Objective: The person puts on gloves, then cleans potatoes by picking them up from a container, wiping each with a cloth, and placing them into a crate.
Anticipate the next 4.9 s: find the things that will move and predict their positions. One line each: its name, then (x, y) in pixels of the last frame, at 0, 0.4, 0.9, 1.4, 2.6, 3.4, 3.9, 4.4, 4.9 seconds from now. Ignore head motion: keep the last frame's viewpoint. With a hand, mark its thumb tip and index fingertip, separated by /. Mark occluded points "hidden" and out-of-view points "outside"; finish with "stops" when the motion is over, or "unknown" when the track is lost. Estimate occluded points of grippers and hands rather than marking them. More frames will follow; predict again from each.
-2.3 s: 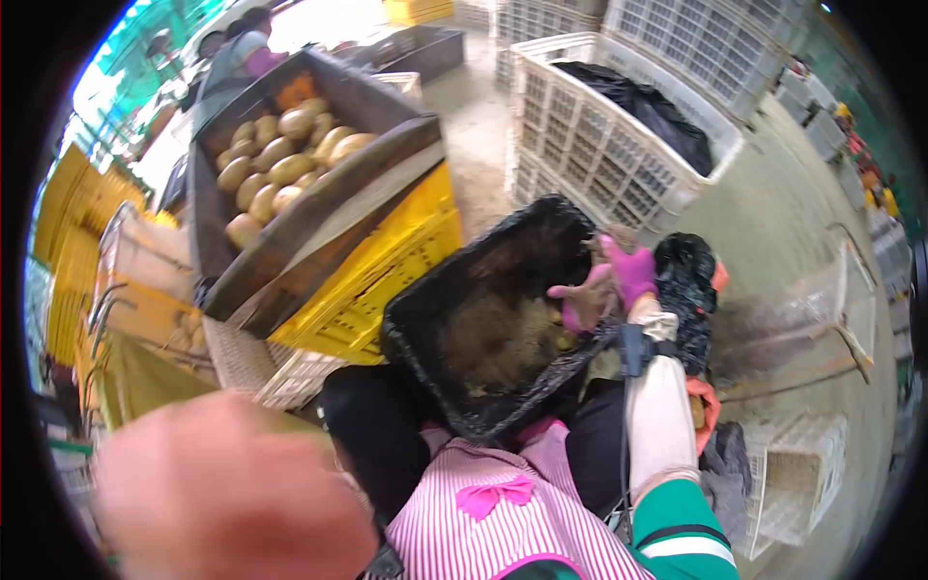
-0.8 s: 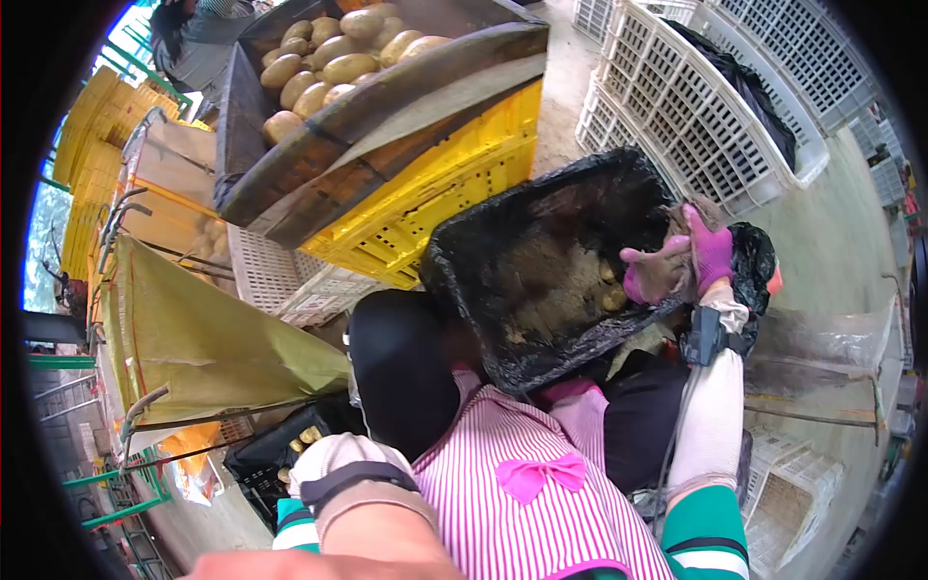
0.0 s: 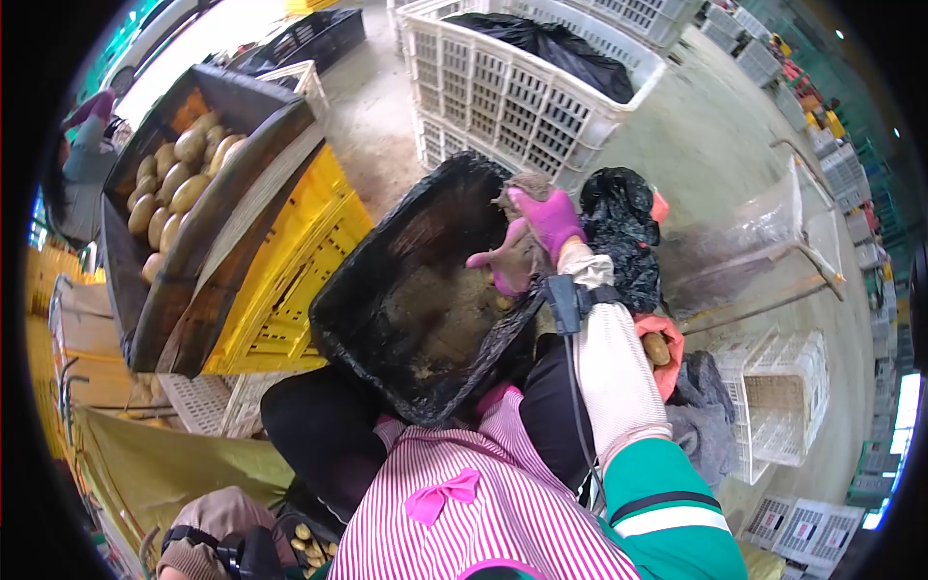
gray-brown wiping cloth: hidden (528, 194) (527, 194) (524, 192) (457, 217) (434, 213) (425, 205) (390, 228) (390, 228)

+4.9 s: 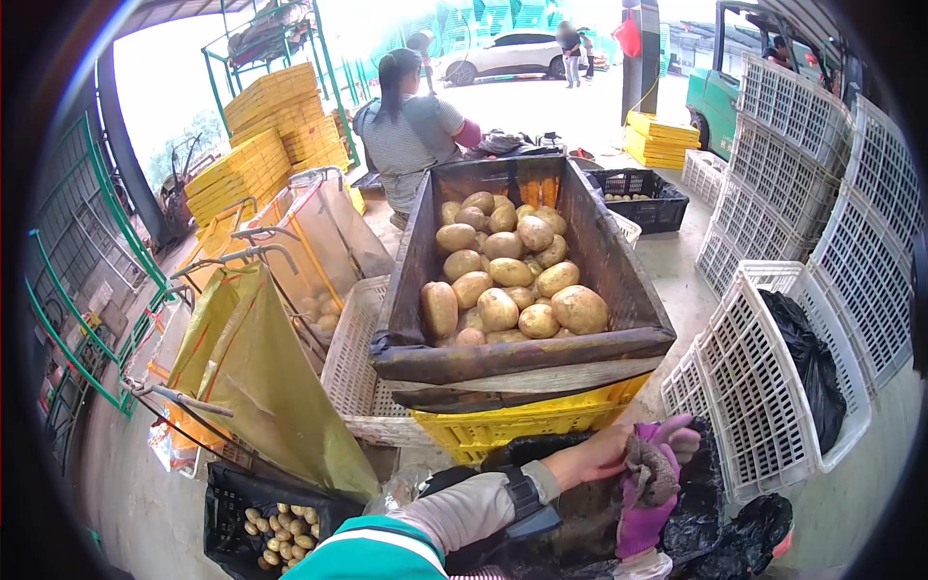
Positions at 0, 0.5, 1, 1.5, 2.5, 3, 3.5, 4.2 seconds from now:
gray-brown wiping cloth: (648, 471) (638, 479) (636, 486) (632, 476) (636, 468) (609, 486) (629, 470) (645, 471)
left hand: (655, 434)/(673, 441) (652, 449)/(674, 455) (654, 412)/(691, 418) (653, 402)/(678, 404) (606, 491)/(601, 487) (623, 496)/(630, 477) (624, 450)/(631, 435) (639, 423)/(646, 425)
right hand: (631, 474)/(653, 453) (618, 483)/(632, 464) (613, 494)/(640, 457) (611, 489)/(625, 459) (614, 482)/(645, 449) (590, 493)/(610, 465) (612, 472)/(643, 452) (634, 468)/(654, 448)

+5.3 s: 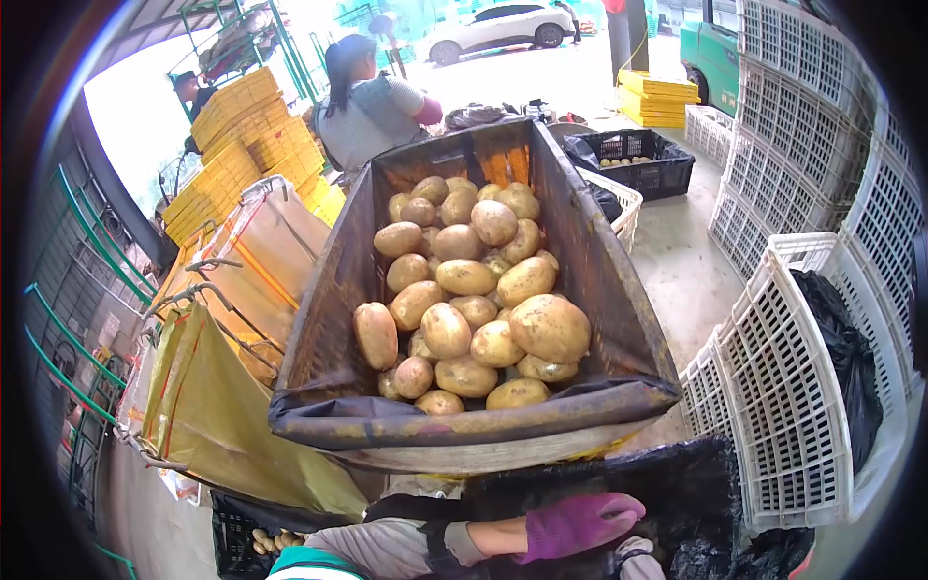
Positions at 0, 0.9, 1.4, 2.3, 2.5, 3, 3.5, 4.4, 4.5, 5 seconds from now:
gray-brown wiping cloth: hidden hidden (678, 553) (666, 541) (693, 537) (678, 557) (677, 554) (668, 555) (686, 547) (693, 559)
large oval potato: hidden hidden (612, 554) (633, 545) (649, 543) (640, 548) (640, 537) (639, 548) (647, 547) (652, 553)
left hand: (633, 521)/(639, 511) (595, 539)/(611, 516) (604, 534)/(635, 531) (639, 539)/(661, 508) (631, 500)/(672, 514) (644, 525)/(655, 508) (641, 523)/(650, 487) (645, 576)/(673, 509) outside/(671, 513) outside/(669, 516)
right hand: (612, 514)/(620, 497) (596, 528)/(598, 503) (663, 568)/(676, 542) (665, 555)/(688, 524) (702, 548)/(725, 512) (647, 568)/(709, 534) (639, 568)/(708, 536) (649, 563)/(681, 538) (676, 551)/(702, 525) (677, 558)/(705, 533)

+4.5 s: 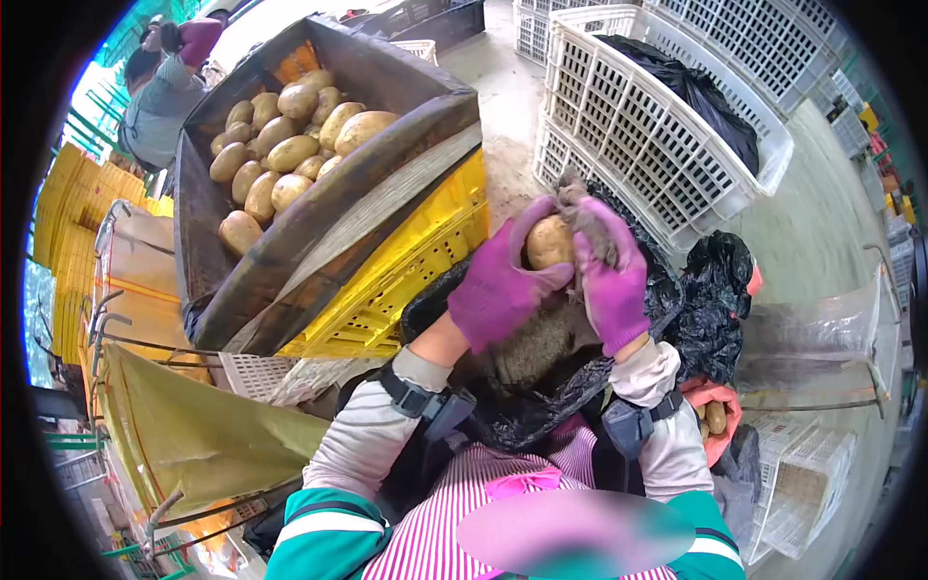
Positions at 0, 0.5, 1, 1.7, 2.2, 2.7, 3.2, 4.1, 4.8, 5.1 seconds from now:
gray-brown wiping cloth: (589, 229) (602, 231) (609, 223) (621, 236) (611, 262) (631, 298) (705, 323) (652, 337) (666, 308) (606, 272)
large oval potato: (551, 244) (558, 244) (565, 244) (568, 261) (457, 181) hidden hidden hidden hidden hidden
smaller oval potato: hidden hidden hidden hidden hidden hidden hidden (583, 297) (606, 258) (589, 259)
left hand: (573, 276)/(548, 204) (576, 275)/(550, 208) (579, 277)/(554, 203) (558, 251)/(566, 216) (411, 182)/(429, 130) (518, 235)/(525, 214) (534, 336)/(517, 324) (577, 318)/(579, 311) (601, 237)/(615, 252) (569, 261)/(594, 252)
right hand: (582, 236)/(588, 204) (584, 234)/(593, 205) (609, 229)/(626, 193) (624, 229)/(631, 200) (628, 230)/(631, 211) (639, 330)/(633, 294) (673, 433)/(666, 406) (662, 355)/(658, 318) (664, 332)/(669, 285) (602, 299)/(623, 253)

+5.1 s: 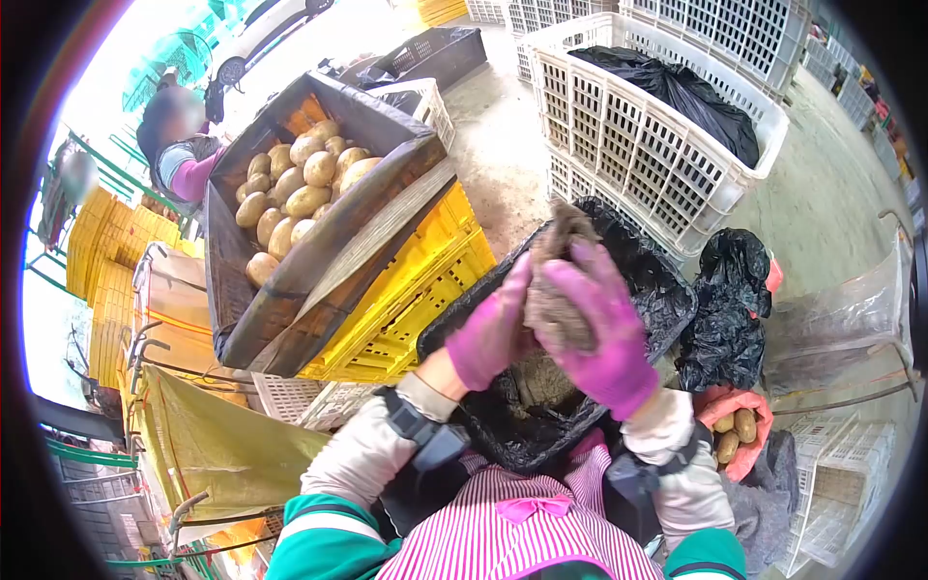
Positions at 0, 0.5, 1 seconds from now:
gray-brown wiping cloth: (560, 283) (530, 267) (580, 259)
smaller oval potato: (570, 274) (511, 282) (546, 298)
left hand: (532, 277)/(565, 266) (503, 266)/(546, 247) (543, 272)/(549, 278)
right hand: (561, 309)/(573, 262) (542, 269)/(546, 228) (563, 260)/(576, 224)

